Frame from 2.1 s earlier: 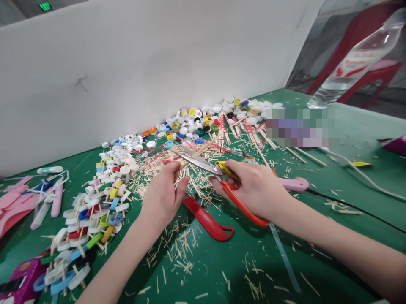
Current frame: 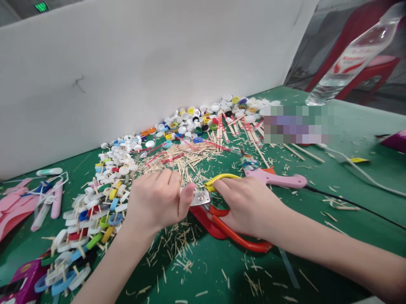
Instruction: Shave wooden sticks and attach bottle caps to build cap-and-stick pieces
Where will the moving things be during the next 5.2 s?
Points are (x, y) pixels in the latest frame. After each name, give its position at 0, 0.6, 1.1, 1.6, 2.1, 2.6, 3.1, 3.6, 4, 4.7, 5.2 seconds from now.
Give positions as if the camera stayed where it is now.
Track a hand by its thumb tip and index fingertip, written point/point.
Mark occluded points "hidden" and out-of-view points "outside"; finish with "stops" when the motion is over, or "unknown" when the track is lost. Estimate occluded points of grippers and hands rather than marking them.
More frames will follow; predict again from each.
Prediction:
scissors with red and yellow handles: (207, 198) (220, 174) (220, 174) (222, 173) (212, 189) (208, 196) (208, 197) (221, 172) (212, 173) (205, 171) (205, 171)
thin wooden stick: hidden hidden hidden hidden (187, 183) (187, 176) (187, 171) (187, 166) (153, 155) (191, 186) (194, 191)
left hand: (192, 181)/(175, 193) (168, 164)/(165, 151) (178, 174)/(181, 173) (183, 176)/(186, 179) (201, 185)/(177, 173) (193, 182)/(178, 193) (187, 176)/(180, 191) (183, 175)/(181, 168) (154, 171)/(157, 172) (171, 192)/(181, 186) (182, 194)/(185, 191)
right hand: (218, 203)/(222, 201) (209, 180)/(226, 183) (205, 183)/(225, 183) (206, 177)/(230, 186) (215, 192)/(220, 186) (222, 200)/(220, 195) (219, 199)/(221, 196) (206, 179)/(230, 181) (205, 191)/(217, 183) (208, 184)/(201, 178) (206, 190)/(210, 197)

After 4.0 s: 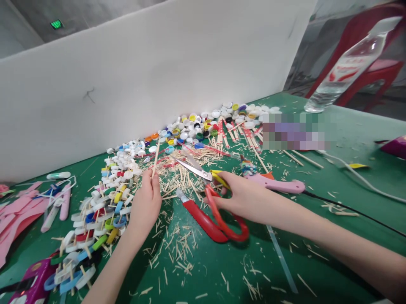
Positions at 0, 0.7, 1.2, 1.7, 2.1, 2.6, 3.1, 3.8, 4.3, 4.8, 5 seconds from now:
thin wooden stick: (155, 160) (192, 191) (194, 195) (198, 192) (196, 195) (183, 199) (179, 195) hidden hidden hidden hidden
left hand: (157, 175)/(159, 176) (172, 196)/(182, 190) (183, 198)/(185, 195) (189, 196)/(190, 195) (188, 198)/(186, 199) (181, 199)/(175, 201) (179, 196)/(173, 197) (162, 185)/(165, 175) (165, 186)/(169, 176) stops
right hand: (204, 195)/(216, 188) (207, 188)/(200, 183) (205, 194)/(210, 201) (204, 193)/(210, 201) (203, 197)/(210, 202) (201, 221)/(203, 218) (202, 207)/(207, 208) (208, 202)/(200, 200) (205, 197)/(205, 200) (206, 194)/(212, 200) (207, 194)/(212, 199)

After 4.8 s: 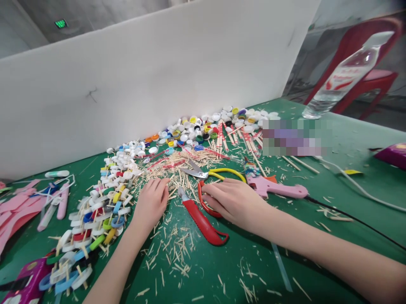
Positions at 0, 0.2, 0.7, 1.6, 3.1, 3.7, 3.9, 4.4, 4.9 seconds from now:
left hand: (166, 188)/(170, 182) (164, 187)/(170, 180) (169, 176)/(175, 171) (191, 141)/(191, 140) (173, 221)/(170, 216) (178, 230)/(175, 220) (177, 230)/(175, 218) (174, 229)/(173, 215) (132, 195)/(139, 194)
right hand: (205, 196)/(210, 202) (205, 196)/(210, 202) (215, 194)/(215, 203) (208, 205)/(216, 211) (202, 205)/(203, 207) (200, 204)/(202, 204) (200, 204)/(201, 204) (207, 190)/(213, 194) (206, 189)/(210, 195)

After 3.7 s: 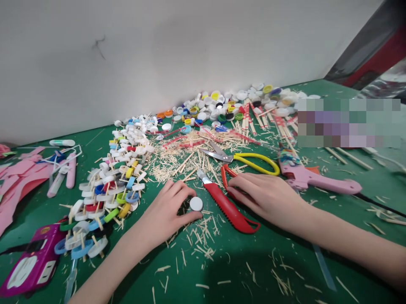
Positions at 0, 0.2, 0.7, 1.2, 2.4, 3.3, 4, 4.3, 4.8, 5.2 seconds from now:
left hand: (204, 214)/(197, 203) (203, 214)/(197, 201) (198, 213)/(195, 198) (152, 171)/(159, 172) (279, 198)/(282, 196) (267, 198)/(270, 213) (231, 178)/(235, 195) (211, 158)/(204, 173) (222, 146)/(223, 147) (225, 141)/(224, 142)
right hand: (233, 190)/(231, 190) (233, 190)/(230, 190) (248, 175)/(251, 180) (246, 174)/(250, 181) (274, 177)/(295, 254) (263, 188)/(276, 251) (266, 185)/(288, 251) (254, 227)/(273, 232) (249, 223)/(266, 238) (246, 232)/(266, 251)

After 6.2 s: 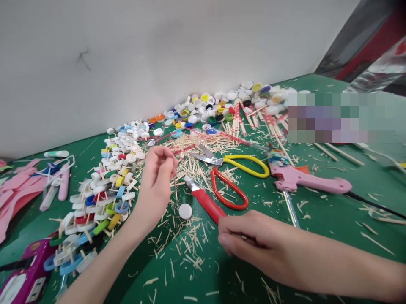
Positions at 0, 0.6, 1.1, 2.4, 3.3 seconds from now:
short wooden stick piece: (176, 184) (185, 176) hidden (180, 204) hidden
left hand: (168, 156)/(169, 157) (186, 163)/(179, 171) (185, 164)/(181, 170) (173, 157)/(163, 182) (182, 167)/(167, 200)
right hand: (220, 241)/(234, 257) (222, 241)/(238, 258) (219, 243)/(237, 261) (222, 236)/(245, 250) (221, 225)/(246, 246)

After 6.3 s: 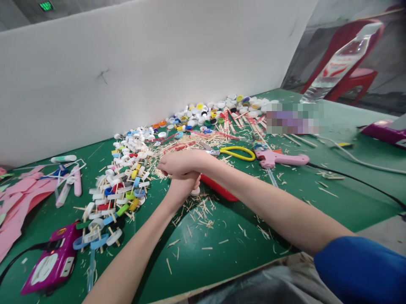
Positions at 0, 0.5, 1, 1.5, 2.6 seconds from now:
white bottle cap: (195, 191) (195, 191) (195, 184) (195, 177) (202, 218)
left hand: (201, 171)/(189, 174) (203, 170)/(190, 177) (207, 170)/(192, 179) (182, 145)/(180, 170) unknown

